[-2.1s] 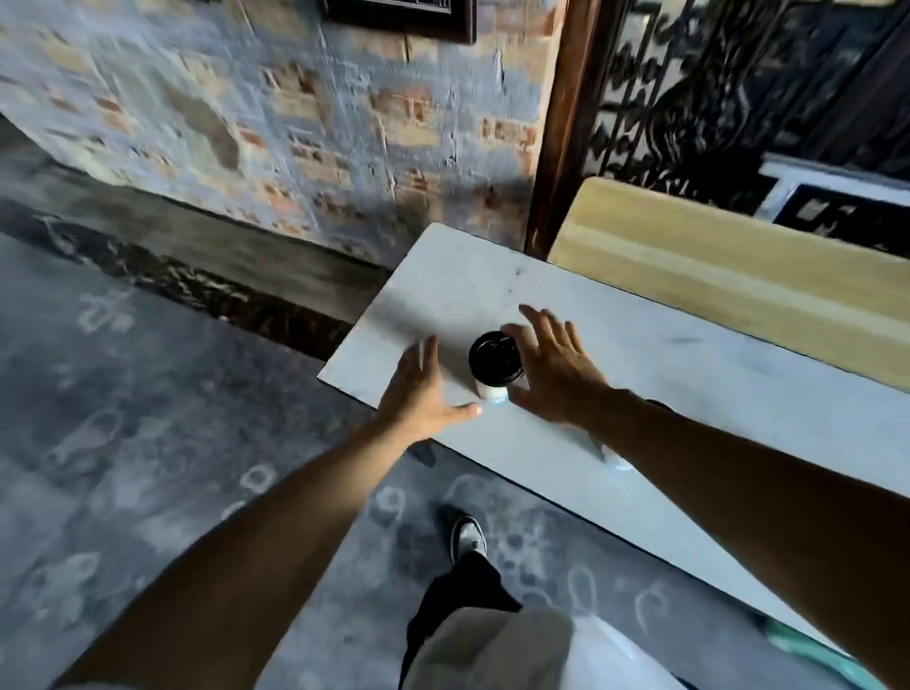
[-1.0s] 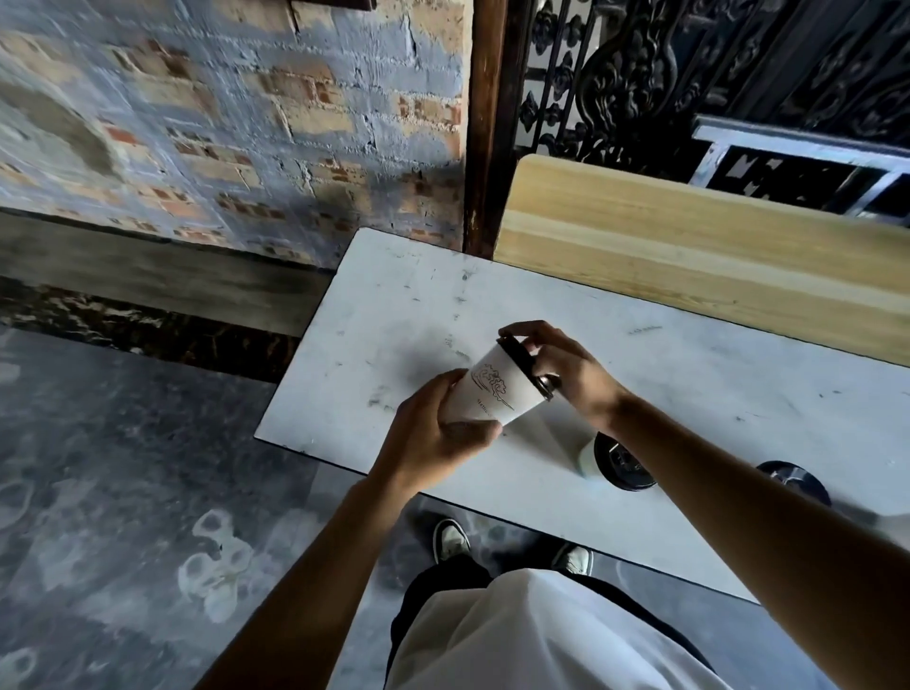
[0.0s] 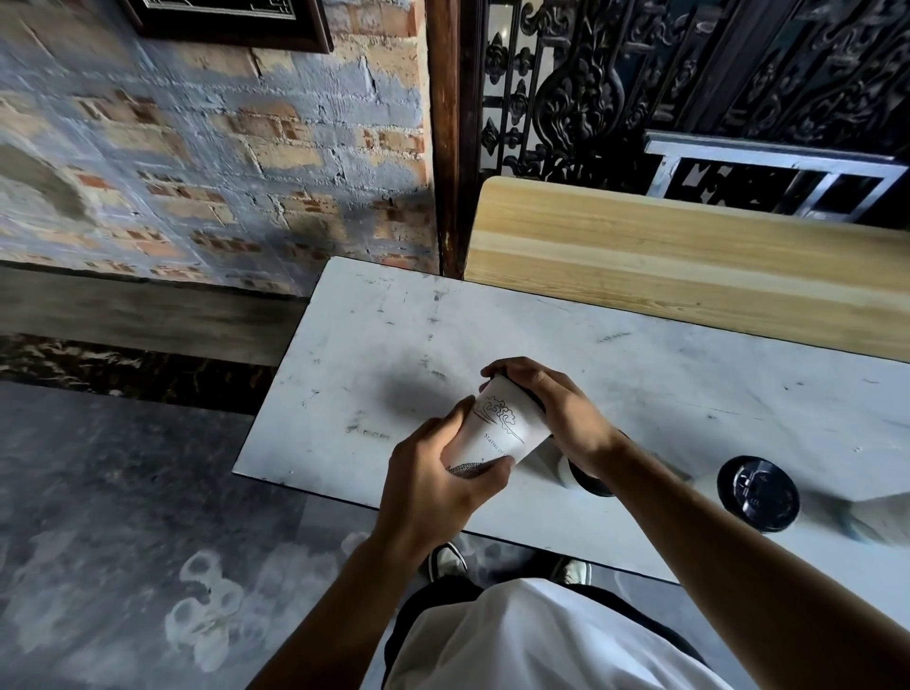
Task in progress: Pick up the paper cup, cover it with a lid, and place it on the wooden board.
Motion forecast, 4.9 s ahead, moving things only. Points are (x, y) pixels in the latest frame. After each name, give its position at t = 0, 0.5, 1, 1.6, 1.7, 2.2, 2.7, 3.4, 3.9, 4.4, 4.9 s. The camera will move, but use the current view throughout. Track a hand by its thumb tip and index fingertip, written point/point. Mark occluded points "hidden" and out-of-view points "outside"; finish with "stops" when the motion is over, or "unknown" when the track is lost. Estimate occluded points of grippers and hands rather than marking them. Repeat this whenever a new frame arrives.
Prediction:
white paper cup with black lid: (496, 428) (452, 405) (474, 414) (479, 412) (482, 410) (484, 411) (491, 408) (481, 415) (490, 410) (469, 382) (513, 232)
left hand: (507, 455)/(484, 403) (438, 404)/(446, 392) (464, 418)/(448, 390) (446, 407)/(458, 387) (456, 408)/(459, 388) (441, 413)/(465, 394) (463, 418)/(458, 399) (436, 439)/(459, 391) (470, 434)/(463, 406) (452, 409)/(441, 370) (503, 279)/(490, 246)
right hand: (514, 367)/(487, 375) (489, 392)/(468, 355) (500, 397)/(488, 369) (523, 403)/(514, 351) (519, 407)/(521, 347) (521, 412)/(517, 359) (522, 415)/(523, 359) (515, 433)/(521, 369) (518, 427)/(528, 364) (492, 403)/(498, 357) (515, 280)/(528, 249)

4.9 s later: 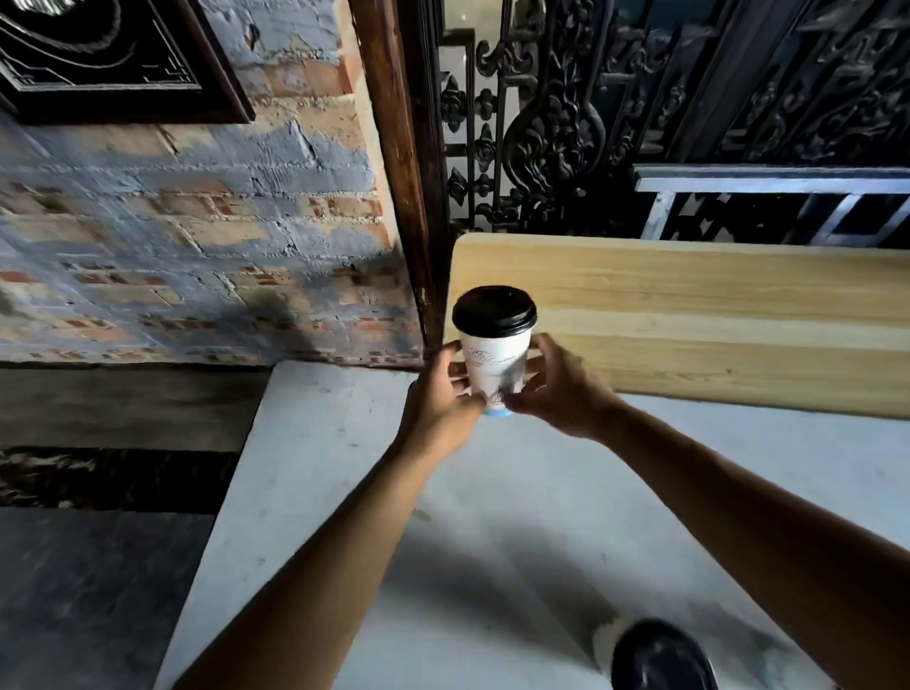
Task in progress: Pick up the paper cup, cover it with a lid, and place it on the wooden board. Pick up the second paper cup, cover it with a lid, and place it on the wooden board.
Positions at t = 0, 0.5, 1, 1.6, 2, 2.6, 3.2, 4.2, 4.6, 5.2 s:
white paper cup with black lid: (495, 347) (484, 286) stops
white paper cup with black lid: (651, 656) (651, 656) (651, 656) (651, 656) outside outside outside outside outside outside
left hand: (488, 403)/(468, 355) (467, 318)/(460, 291) (464, 363)/(436, 318) outside/(564, 585) outside/(666, 675) outside outside (894, 687)/outside outside/(877, 687) outside
right hand: (505, 402)/(517, 353) (491, 316)/(497, 283) (514, 345)/(525, 304) (642, 633)/(641, 555) outside/(666, 659) outside outside/(872, 618) outside/(824, 614) outside/(869, 606) outside

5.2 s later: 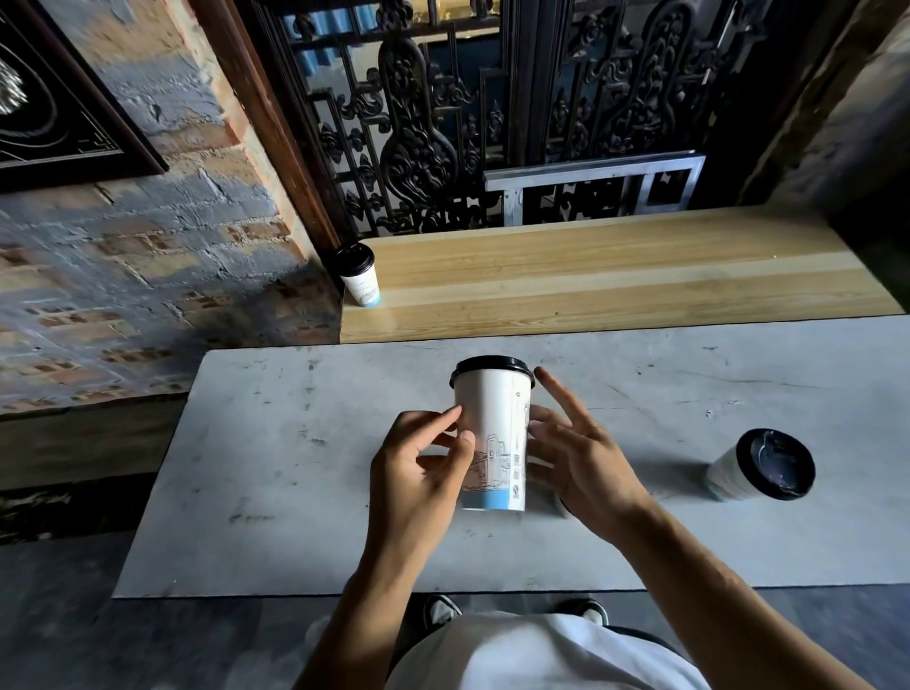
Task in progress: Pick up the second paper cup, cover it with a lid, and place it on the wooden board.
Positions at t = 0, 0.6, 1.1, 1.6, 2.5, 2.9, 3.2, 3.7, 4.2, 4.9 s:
white paper cup with black lid: (492, 432) (495, 439) (499, 421) (497, 421) (501, 422) (506, 412) (509, 402) (504, 389) (438, 291) (449, 267)
left hand: (464, 432)/(462, 410) (449, 446)/(467, 428) (467, 436)/(463, 421) (459, 435)/(463, 414) (446, 448)/(473, 416) (479, 433)/(475, 422) (468, 431)/(475, 412) (488, 424)/(473, 401) (444, 321)/(427, 306) (443, 303)/(435, 283)
right hand: (527, 427)/(528, 374) (530, 432)/(517, 387) (528, 424)/(517, 396) (515, 424)/(520, 399) (528, 420)/(509, 394) (538, 422)/(530, 376) (530, 423)/(514, 396) (519, 398)/(507, 374) (454, 323)/(449, 304) (453, 301)/(458, 276)

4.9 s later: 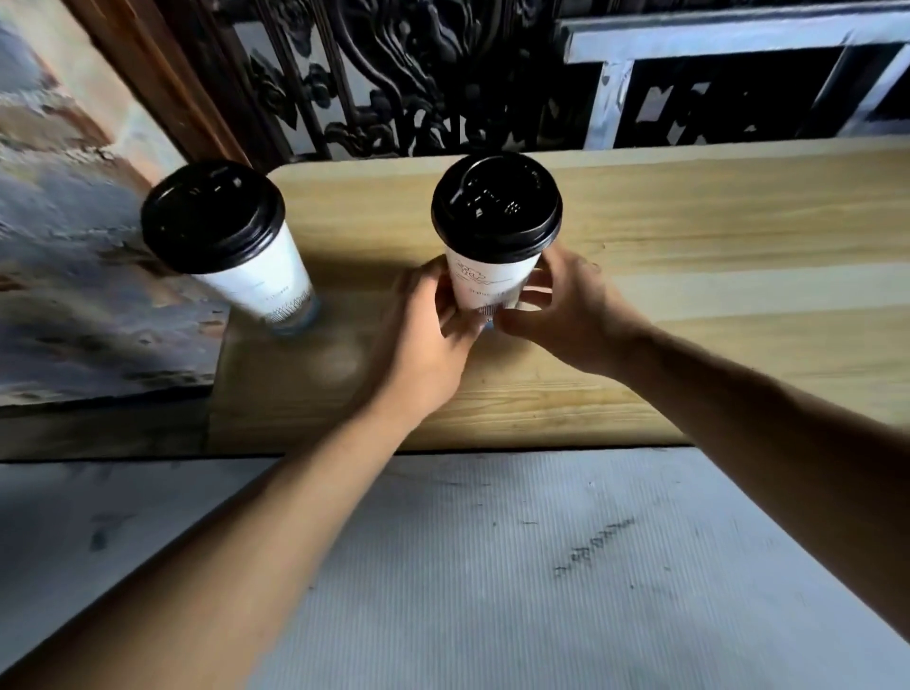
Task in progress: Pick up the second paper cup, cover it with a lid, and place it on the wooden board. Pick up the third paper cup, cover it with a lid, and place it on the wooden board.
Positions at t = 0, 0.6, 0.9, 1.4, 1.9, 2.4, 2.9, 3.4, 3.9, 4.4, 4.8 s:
left hand: (471, 328)/(450, 276) (569, 540)/(529, 451) outside unknown
right hand: (497, 326)/(509, 263) (763, 533)/(741, 383) outside unknown

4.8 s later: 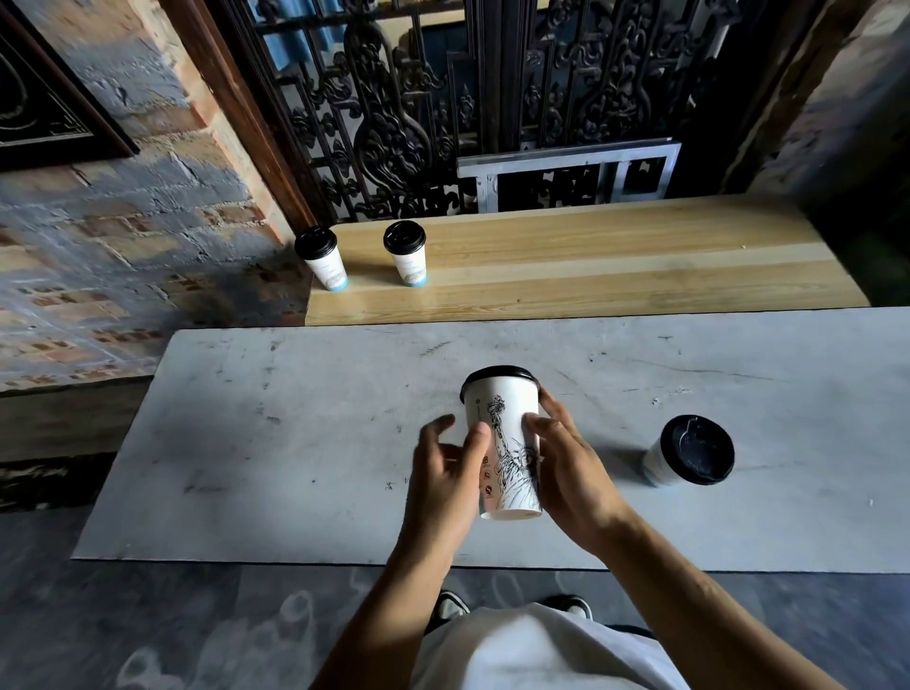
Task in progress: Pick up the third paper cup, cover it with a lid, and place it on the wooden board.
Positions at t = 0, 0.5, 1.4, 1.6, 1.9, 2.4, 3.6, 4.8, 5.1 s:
white paper cup with black lid: (505, 442) (496, 442) (502, 429) (503, 424) (512, 428) (508, 425) (500, 413) (512, 308) (488, 250)
left hand: (478, 424)/(461, 411) (485, 436)/(477, 406) (479, 437)/(478, 412) (487, 438)/(473, 408) (475, 446)/(493, 411) (487, 435)/(474, 433) (470, 429)/(465, 402) (504, 344)/(482, 319) (488, 294)/(470, 271)
right hand: (521, 426)/(519, 388) (533, 409)/(509, 390) (541, 425)/(527, 388) (538, 425)/(531, 387) (540, 418)/(513, 405) (540, 426)/(530, 392) (528, 431)/(507, 406) (513, 342)/(514, 322) (491, 297)/(496, 275)

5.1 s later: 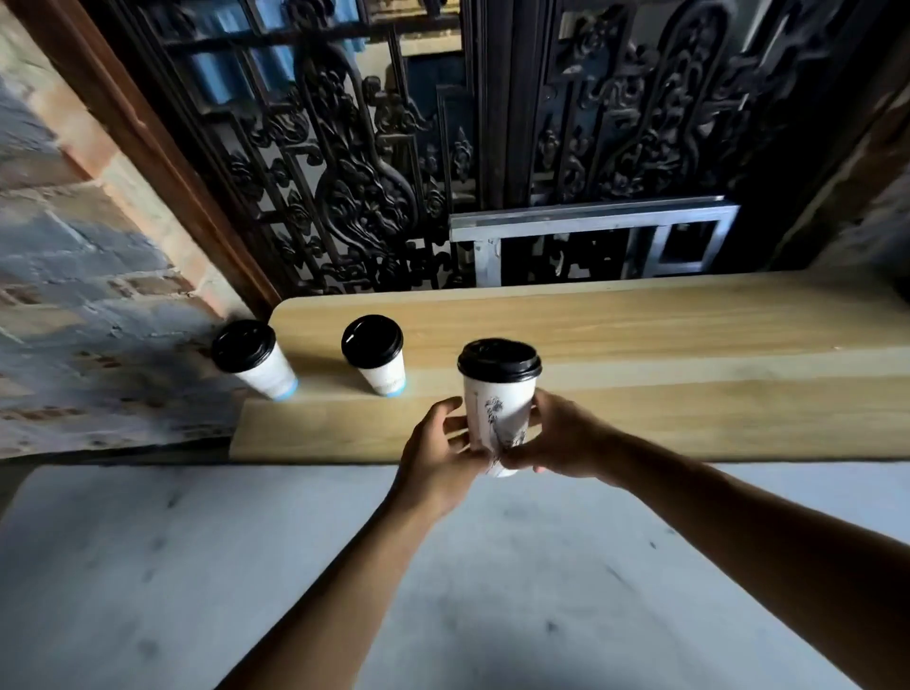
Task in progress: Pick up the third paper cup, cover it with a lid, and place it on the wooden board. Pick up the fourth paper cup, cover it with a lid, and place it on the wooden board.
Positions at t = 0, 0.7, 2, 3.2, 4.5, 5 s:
white paper cup with black lid: (499, 404) (488, 350) (583, 423) stops
left hand: (496, 461)/(467, 408) (489, 387)/(475, 358) (616, 630)/(607, 551) outside outside outside
right hand: (502, 463)/(507, 415) (498, 385)/(503, 362) (732, 566)/(730, 487) outside outside outside

